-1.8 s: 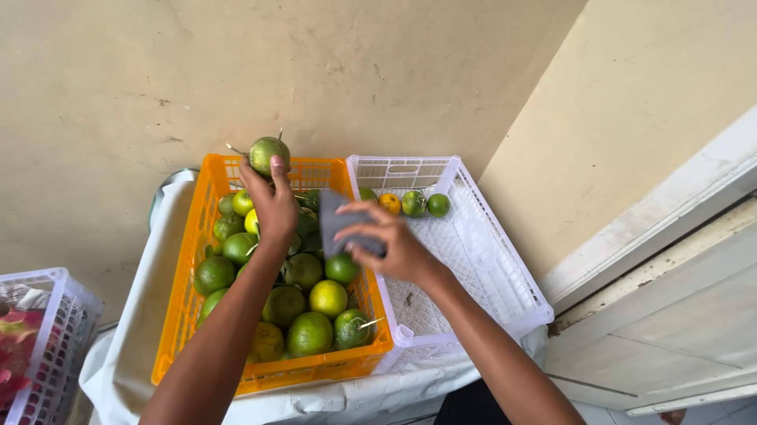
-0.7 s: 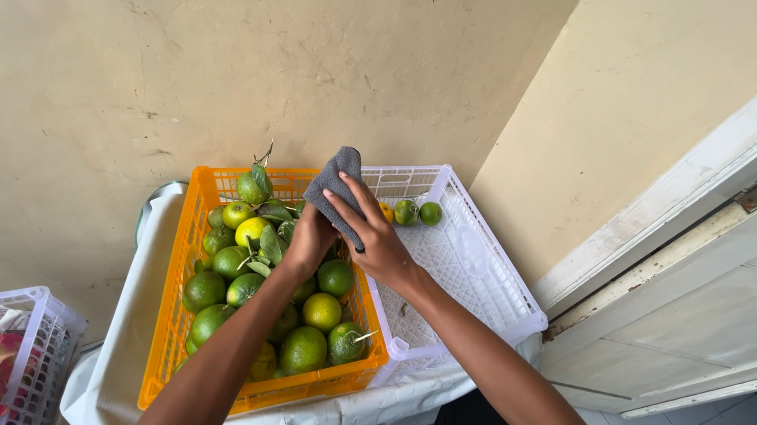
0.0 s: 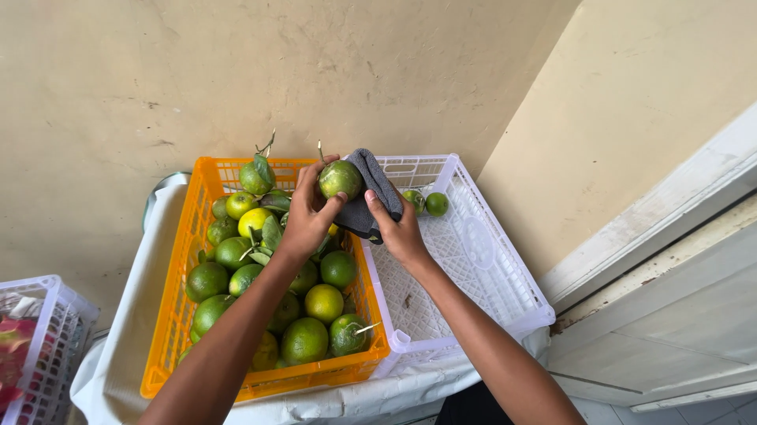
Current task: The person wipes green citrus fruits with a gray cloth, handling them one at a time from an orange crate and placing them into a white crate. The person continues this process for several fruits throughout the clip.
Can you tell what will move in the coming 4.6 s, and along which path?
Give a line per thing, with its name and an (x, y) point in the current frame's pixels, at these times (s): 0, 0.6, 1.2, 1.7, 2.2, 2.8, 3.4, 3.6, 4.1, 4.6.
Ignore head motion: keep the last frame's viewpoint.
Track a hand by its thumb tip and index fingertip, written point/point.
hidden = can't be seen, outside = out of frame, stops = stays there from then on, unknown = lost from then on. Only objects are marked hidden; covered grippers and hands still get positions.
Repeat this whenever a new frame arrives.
gray cloth: (370, 195) (376, 207) (375, 205) (379, 192) (367, 202) (370, 204) (383, 202) (379, 217) (387, 199) (368, 204)
green citrus fruit with stem: (339, 181) (363, 192) (351, 186) (360, 198) (343, 188) (351, 183) (364, 186) (376, 194) (370, 183) (349, 188)
left hand: (340, 193)/(335, 157) (360, 213)/(367, 164) (361, 206)/(356, 160) (369, 223)/(362, 173) (362, 199)/(335, 171) (358, 195)/(345, 164) (367, 206)/(357, 167) (364, 205)/(371, 171) (377, 211)/(358, 168) (332, 178)/(335, 171)
right hand: (363, 192)/(361, 183) (367, 188)/(360, 182) (357, 198)/(364, 191) (373, 192)/(369, 191) (367, 188)/(351, 181) (377, 187)/(376, 157) (386, 206)/(387, 188) (398, 192)/(381, 186) (381, 179)/(374, 174) (376, 207)/(366, 163)

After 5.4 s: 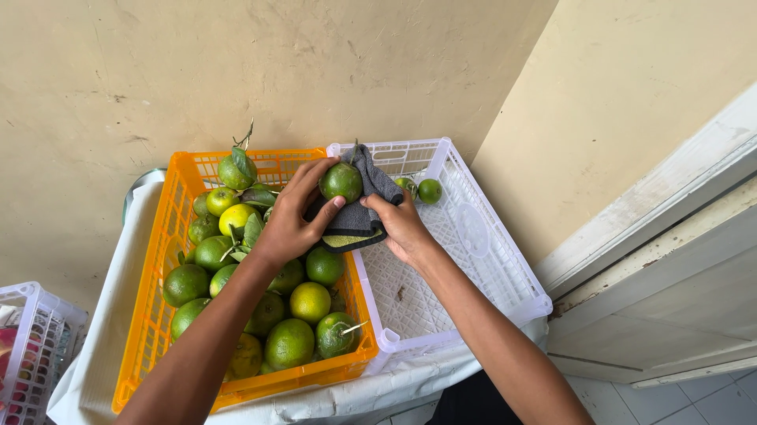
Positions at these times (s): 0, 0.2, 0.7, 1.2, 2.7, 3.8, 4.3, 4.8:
gray cloth: (364, 201) (364, 205) (353, 197) (354, 186) (355, 220) (379, 187) (372, 181) (372, 207)
green citrus fruit with stem: (341, 183) (345, 188) (323, 176) (341, 190) (266, 144) (342, 175) (350, 173) (359, 186)
left hand: (343, 198)/(339, 155) (343, 204)/(345, 159) (332, 179)/(313, 155) (332, 176)/(346, 180) (270, 153)/(256, 138) (350, 192)/(333, 149) (352, 193)/(336, 143) (362, 201)/(354, 155)
right hand: (354, 204)/(357, 186) (352, 210)/(352, 192) (357, 208)/(350, 168) (364, 203)/(349, 149) (372, 206)/(380, 187) (383, 183)/(383, 171) (373, 176)/(375, 162) (375, 166)/(358, 169)

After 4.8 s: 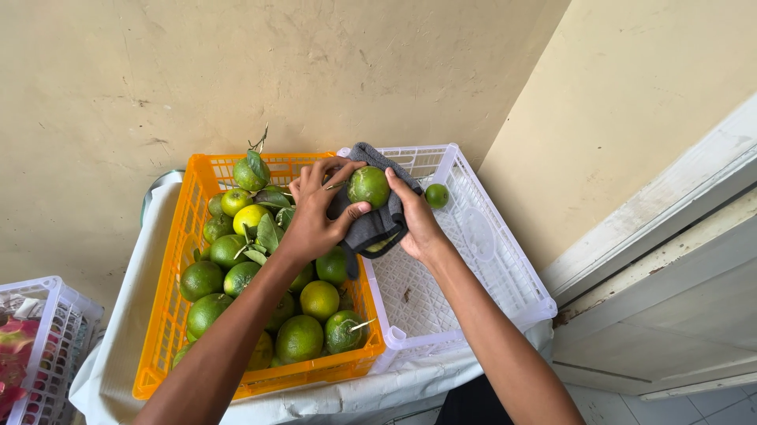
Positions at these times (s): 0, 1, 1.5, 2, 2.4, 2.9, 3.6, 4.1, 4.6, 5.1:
gray cloth: (381, 209) (467, 169) (457, 171) (438, 174) (429, 178) (432, 177) (439, 169) (435, 170) (429, 167) (424, 155)
green citrus fruit with stem: (369, 188) hidden hidden (368, 218) stops
green citrus fruit: (332, 264) (332, 264) (332, 264) (332, 264) (332, 264) (336, 263) (336, 235) (340, 226) (342, 223) (334, 211)
left hand: (372, 202)/(365, 158) (382, 210)/(386, 206) (383, 210)/(381, 201) (282, 214)/(277, 203) (292, 209)/(291, 200) (351, 286)/(339, 252) (351, 247)/(333, 223) (352, 239)/(338, 210) (355, 236)/(339, 206) (347, 219)/(330, 188)
right hand: (385, 169)/(368, 172) (499, 160)/(508, 162) (495, 163)/(496, 163) (479, 156)/(477, 171) (465, 158)/(467, 170) (469, 161)/(464, 169) (438, 164)/(461, 162) (448, 167)/(463, 166) (443, 163)/(457, 167) (442, 151)/(448, 156)

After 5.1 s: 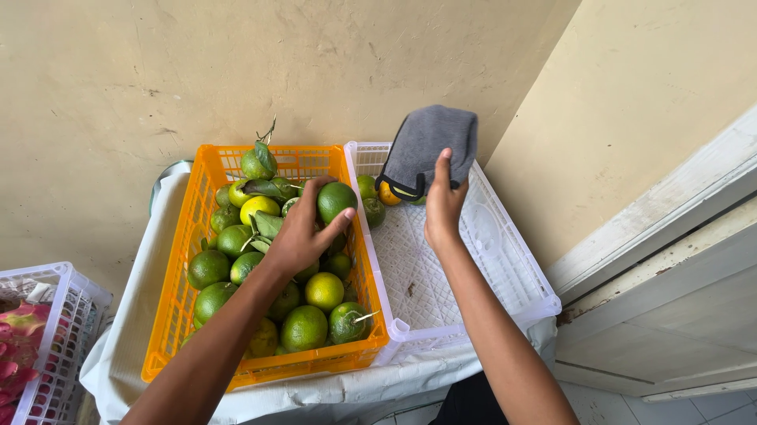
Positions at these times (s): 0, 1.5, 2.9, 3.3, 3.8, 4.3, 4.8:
gray cloth: (428, 150) (334, 189) (324, 200) (330, 202) (332, 207) (366, 174) (355, 187)
green citrus fruit: (337, 202) hidden (285, 174) (281, 174) (292, 174) (298, 172) (341, 202)
left hand: (350, 212)/(334, 180) (303, 186)/(322, 169) (314, 172)/(282, 165) (315, 173)/(283, 165) (322, 184)/(292, 168) (304, 172)/(291, 148) (354, 210)/(346, 179)
right hand: (446, 146)/(452, 152) (338, 216)/(319, 192) (330, 227)/(309, 191) (323, 244)/(329, 172) (330, 226)/(323, 177) (389, 172)/(390, 137) (357, 197)/(338, 164)

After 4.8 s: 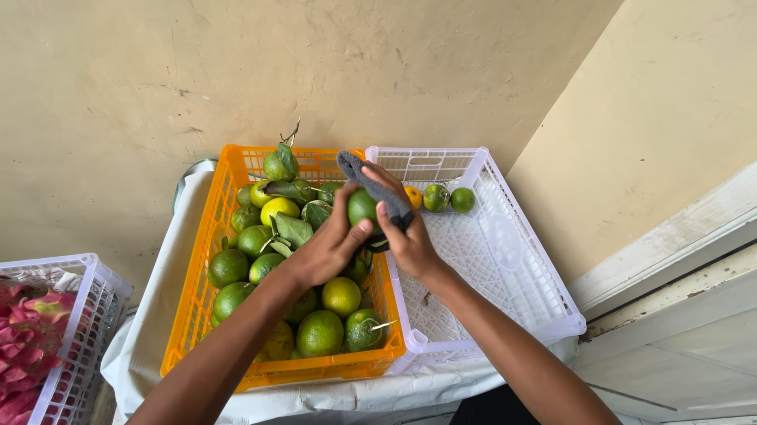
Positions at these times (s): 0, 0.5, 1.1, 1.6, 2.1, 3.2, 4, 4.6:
gray cloth: (377, 194) (375, 194) (383, 221) (352, 194) (375, 186) (357, 194) (388, 213) (385, 208)
green citrus fruit: (364, 209) (359, 207) (364, 211) (360, 202) (356, 194) (331, 192) (376, 210) (367, 209)
left hand: (375, 218)/(368, 185) (370, 226)/(357, 188) (361, 236)/(369, 202) (343, 199)/(362, 198) (363, 207)/(363, 174) (348, 204)/(340, 174) (378, 236)/(389, 192) (360, 223)/(365, 182)
right hand: (379, 204)/(362, 170) (375, 206)/(363, 171) (375, 197)/(381, 214) (342, 241)/(327, 214) (369, 218)/(361, 180) (351, 231)/(331, 203) (398, 179)/(373, 184) (375, 197)/(381, 198)

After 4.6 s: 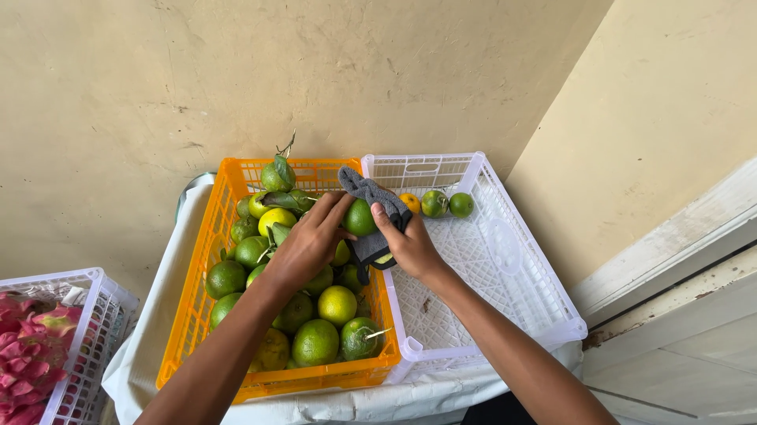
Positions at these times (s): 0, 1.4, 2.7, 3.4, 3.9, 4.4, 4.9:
gray cloth: (376, 216) (376, 201) (339, 220) (382, 220) (379, 231) (378, 235) (366, 198)
green citrus fruit: (360, 217) (360, 212) (328, 181) (365, 210) (369, 215) (361, 210) (347, 199)
left hand: (353, 231)/(356, 191) (355, 212)/(371, 209) (333, 209)/(316, 166) (363, 225)/(358, 190) (360, 227)/(365, 189) (357, 221)/(354, 187) (344, 207)/(347, 197)
right hand: (365, 205)/(372, 206) (376, 207)/(365, 177) (352, 258)/(322, 210) (368, 193)/(383, 212) (363, 199)/(380, 186) (373, 185)/(387, 198) (366, 219)/(358, 179)

